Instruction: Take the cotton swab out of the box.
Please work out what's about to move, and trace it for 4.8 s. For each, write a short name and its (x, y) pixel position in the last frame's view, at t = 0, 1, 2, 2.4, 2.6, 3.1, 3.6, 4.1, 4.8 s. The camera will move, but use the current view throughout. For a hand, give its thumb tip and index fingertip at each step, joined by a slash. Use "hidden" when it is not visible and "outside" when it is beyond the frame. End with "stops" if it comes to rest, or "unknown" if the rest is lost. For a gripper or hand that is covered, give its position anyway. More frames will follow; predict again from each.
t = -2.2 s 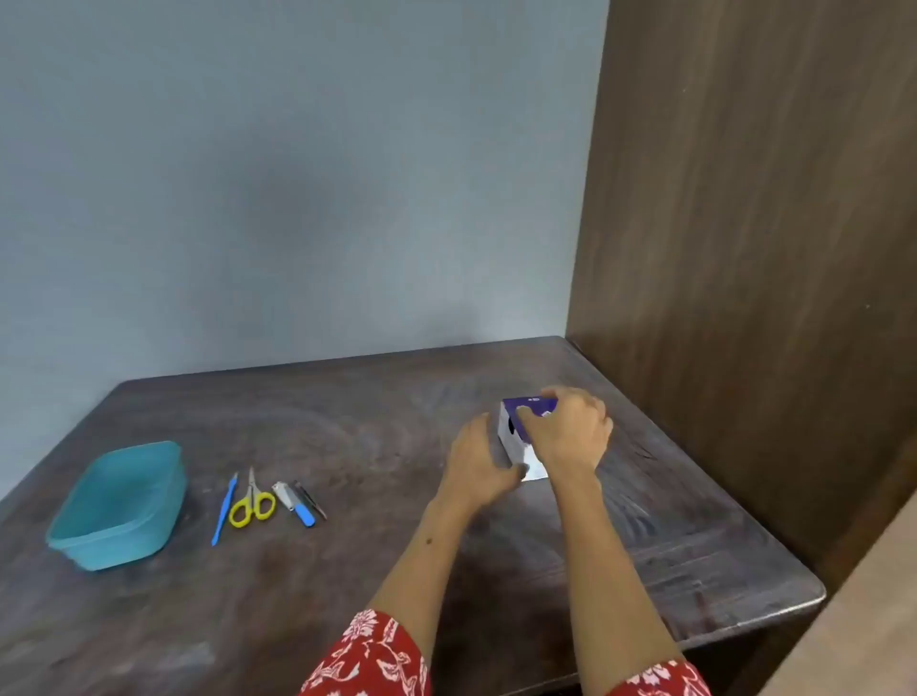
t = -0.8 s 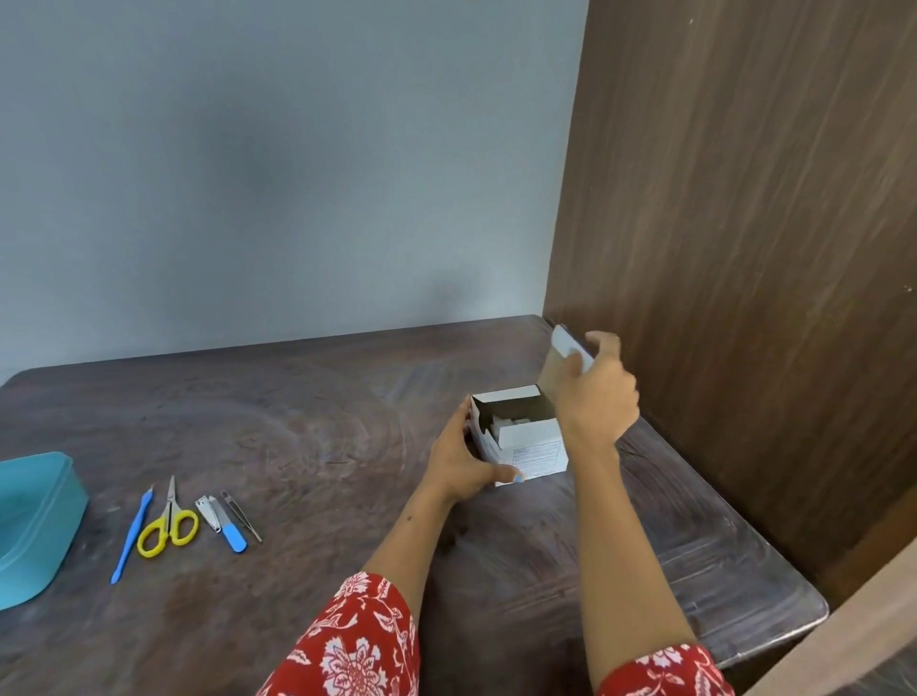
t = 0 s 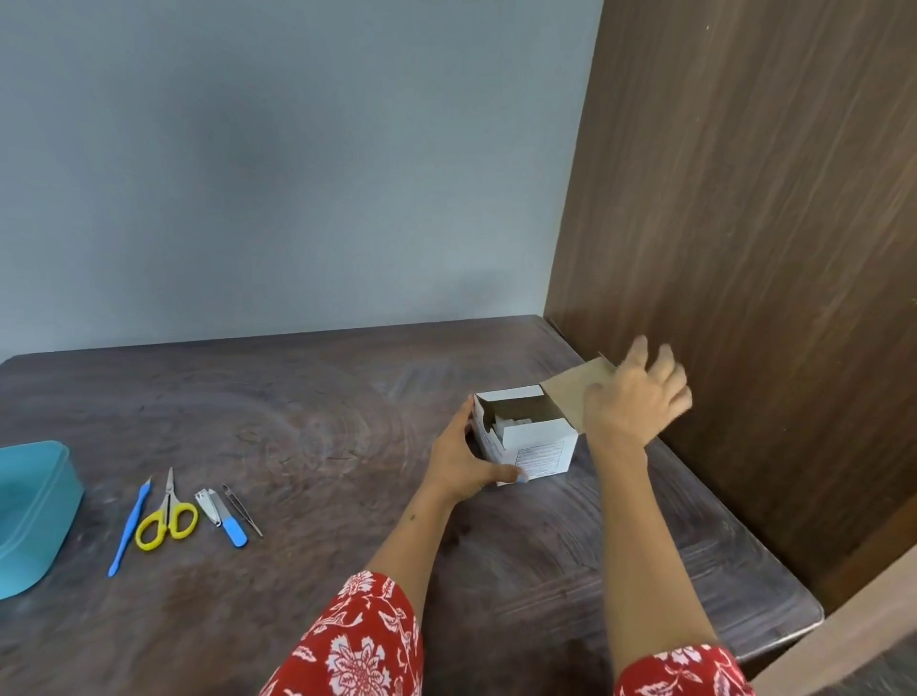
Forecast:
small white square swab: hidden hidden (515, 405) (515, 406) (513, 407) (517, 399) (617, 363) hidden hidden
right hand: (609, 384)/(641, 347) (523, 421)/(522, 409) (529, 413)/(526, 409) (528, 399)/(528, 403) (527, 391)/(521, 392) (525, 389)/(519, 386) (594, 348)/(613, 343) (648, 366)/(630, 382) (507, 410)/(512, 395)

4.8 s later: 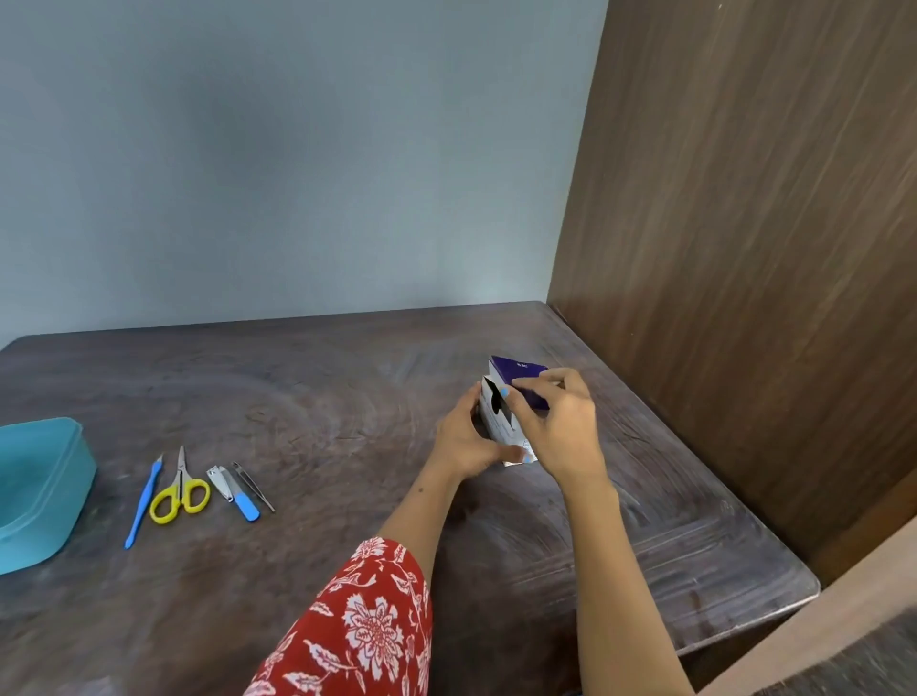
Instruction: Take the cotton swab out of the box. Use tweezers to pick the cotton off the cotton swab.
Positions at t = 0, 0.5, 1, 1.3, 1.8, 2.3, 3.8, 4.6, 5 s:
small white square swab: hidden hidden hidden hidden (468, 343) (299, 415) (270, 440) (292, 429) (299, 425)
metal tweezers: (254, 487) (254, 487) (254, 487) (254, 487) (254, 487) (254, 487) hidden (290, 426) (300, 422)
left hand: (530, 456)/(492, 387) (528, 456)/(492, 387) (526, 457)/(489, 386) (525, 460)/(487, 387) (397, 407)/(388, 383) (153, 484)/(168, 463) (216, 441)/(220, 422) (283, 443)/(280, 422) (303, 453)/(292, 413)
right hand: (514, 391)/(519, 376) (512, 390)/(511, 376) (512, 403)/(506, 392) (515, 392)/(513, 375) (489, 347)/(472, 334) (333, 408)/(309, 400) (263, 463)/(266, 432) (303, 432)/(294, 419) (304, 425)/(301, 413)

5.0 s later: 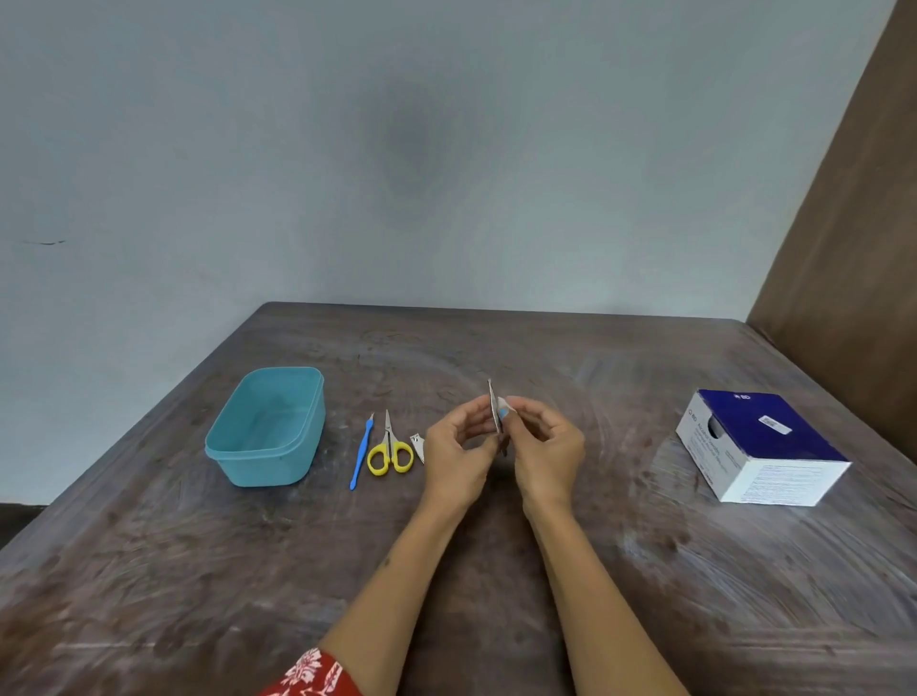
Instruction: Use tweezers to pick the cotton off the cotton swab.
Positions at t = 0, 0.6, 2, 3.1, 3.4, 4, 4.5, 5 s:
small white square swab: (502, 409) (497, 404) (511, 397) (517, 395) (529, 392) (511, 396) (499, 403) (510, 395)
metal tweezers: (494, 408) (498, 415) (510, 413) (507, 418) (510, 415) (506, 411) (504, 389) (512, 398)
left hand: (500, 438)/(496, 396) (496, 438)/(497, 402) (503, 439)/(506, 426) (492, 439)/(499, 424) (488, 434)/(501, 420) (490, 432)/(499, 422) (501, 437)/(503, 428) (506, 441)/(509, 432)
right hand: (504, 411)/(507, 398) (505, 410)/(507, 397) (518, 407)/(520, 398) (514, 398)/(526, 398) (529, 391)/(556, 388) (504, 400)/(526, 392) (497, 411)/(529, 395) (505, 404)/(536, 384)

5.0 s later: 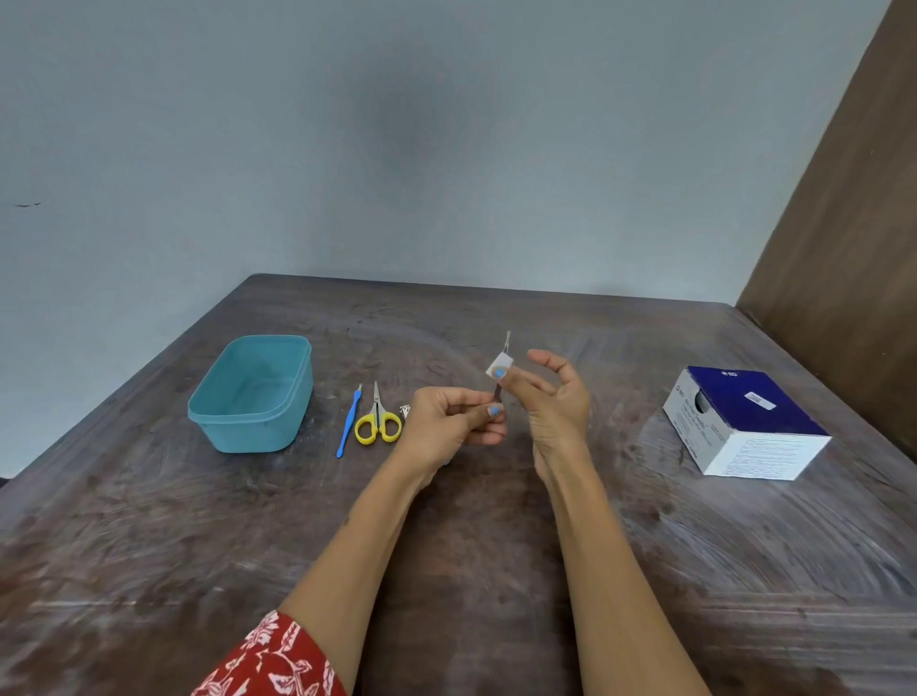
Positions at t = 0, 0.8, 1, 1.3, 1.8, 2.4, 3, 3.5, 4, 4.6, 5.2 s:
small white square swab: (500, 366) (464, 409) (464, 402) (465, 400) (461, 426) (462, 425) (462, 418) (461, 408) (459, 429) (464, 419) (467, 415)
metal tweezers: (502, 370) (464, 389) (466, 395) (468, 396) (457, 393) (458, 394) (457, 393) (458, 390) (455, 392) (469, 387) (467, 386)
left hand: (495, 412)/(498, 404) (461, 369)/(470, 367) (466, 373)/(473, 369) (467, 375)/(474, 370) (455, 368)/(460, 362) (457, 370)/(462, 366) (456, 370)/(462, 364) (457, 372)/(463, 364) (454, 369)/(459, 362) (469, 378)/(473, 372) (467, 378)/(472, 375)
right hand: (494, 374)/(527, 356) (457, 417)/(478, 388) (461, 413)/(482, 387) (461, 409)/(486, 383) (459, 436)/(477, 401) (460, 435)/(477, 402) (462, 428)/(482, 392) (460, 421)/(484, 382) (458, 440)/(475, 399) (460, 426)/(483, 394) (464, 424)/(486, 391)

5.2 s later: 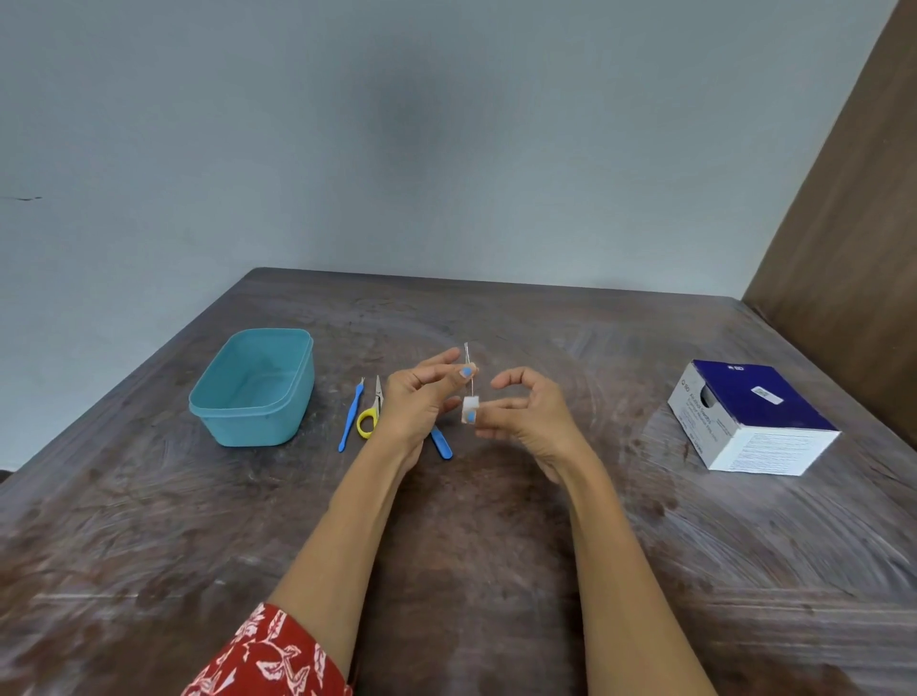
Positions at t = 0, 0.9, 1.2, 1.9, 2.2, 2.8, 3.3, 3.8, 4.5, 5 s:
small white square swab: (470, 409) (474, 412) (473, 411) (474, 406) (473, 409) (475, 403) (505, 372) (494, 374) (501, 367) (525, 350)
metal tweezers: (470, 380) (474, 384) (476, 383) (478, 381) (476, 380) (478, 379) (468, 375) (488, 381) (496, 397) (501, 395)
left hand: (470, 372)/(475, 369) (473, 375)/(477, 370) (474, 374)/(478, 368) (476, 375)/(480, 365) (475, 373)/(481, 367) (476, 373)/(483, 367) (464, 371)/(472, 360) (487, 392)/(497, 378) (493, 401)/(503, 391) (496, 403)/(504, 394)
right hand: (467, 418)/(489, 386) (470, 418)/(491, 388) (469, 417)/(491, 385) (470, 416)/(495, 386) (468, 419)/(491, 388) (470, 411)/(492, 383) (501, 380)/(514, 370) (494, 379)/(500, 367) (502, 371)/(534, 348) (526, 353)/(562, 339)

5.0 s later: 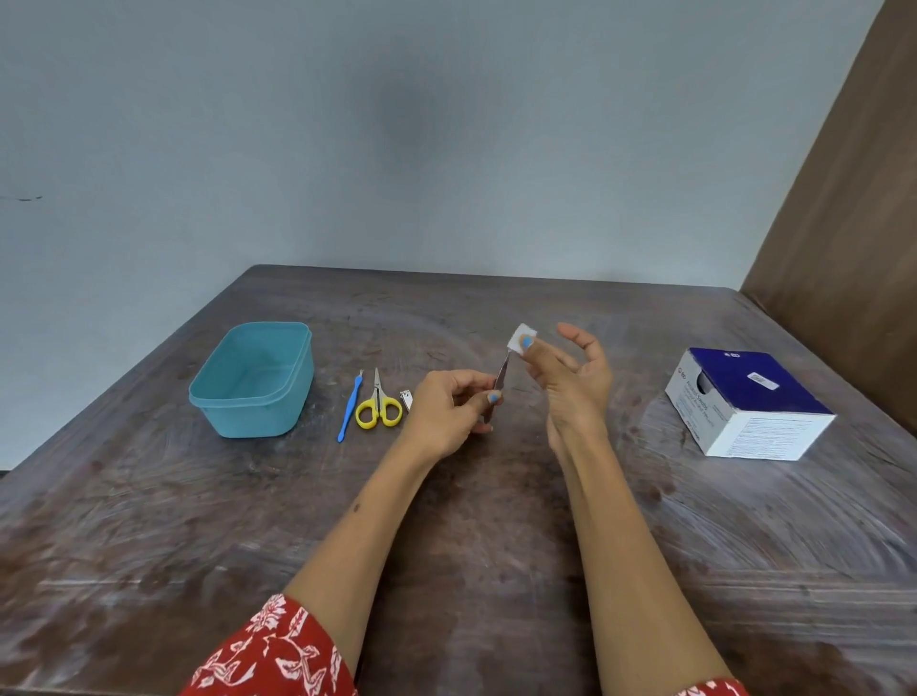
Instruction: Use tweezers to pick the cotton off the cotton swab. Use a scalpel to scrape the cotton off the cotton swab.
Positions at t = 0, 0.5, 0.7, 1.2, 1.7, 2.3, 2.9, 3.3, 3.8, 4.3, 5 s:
small white square swab: (521, 339) (479, 366) (473, 369) (472, 373) (473, 372) (471, 374) (472, 378) (476, 375) (478, 373) (493, 357) (483, 357)
metal tweezers: (499, 385) (290, 303) (267, 336) hidden hidden hidden hidden (277, 390) stops
blue-handled flat metal blade: (437, 429) (437, 429) (437, 429) (437, 429) (437, 429) (437, 429) (437, 429) (444, 411) (453, 388) (462, 364) (477, 376)
left hand: (493, 392)/(501, 384) (279, 321)/(285, 321) (249, 356)/(246, 358) (250, 372)/(252, 367) (282, 339)/(282, 340) (283, 369)/(282, 371) (300, 380)/(301, 385) (451, 403)/(429, 396) (435, 416)/(426, 399) (456, 380)/(460, 374) (469, 388)/(474, 375)
right hand: (522, 342)/(558, 327) (487, 371)/(507, 350) (480, 373)/(498, 350) (476, 372)/(498, 350) (479, 371)/(498, 353) (477, 375)/(493, 354) (476, 375)/(494, 354) (476, 374)/(497, 353) (482, 371)/(503, 351) (495, 368)/(502, 351) (486, 365)/(486, 349)

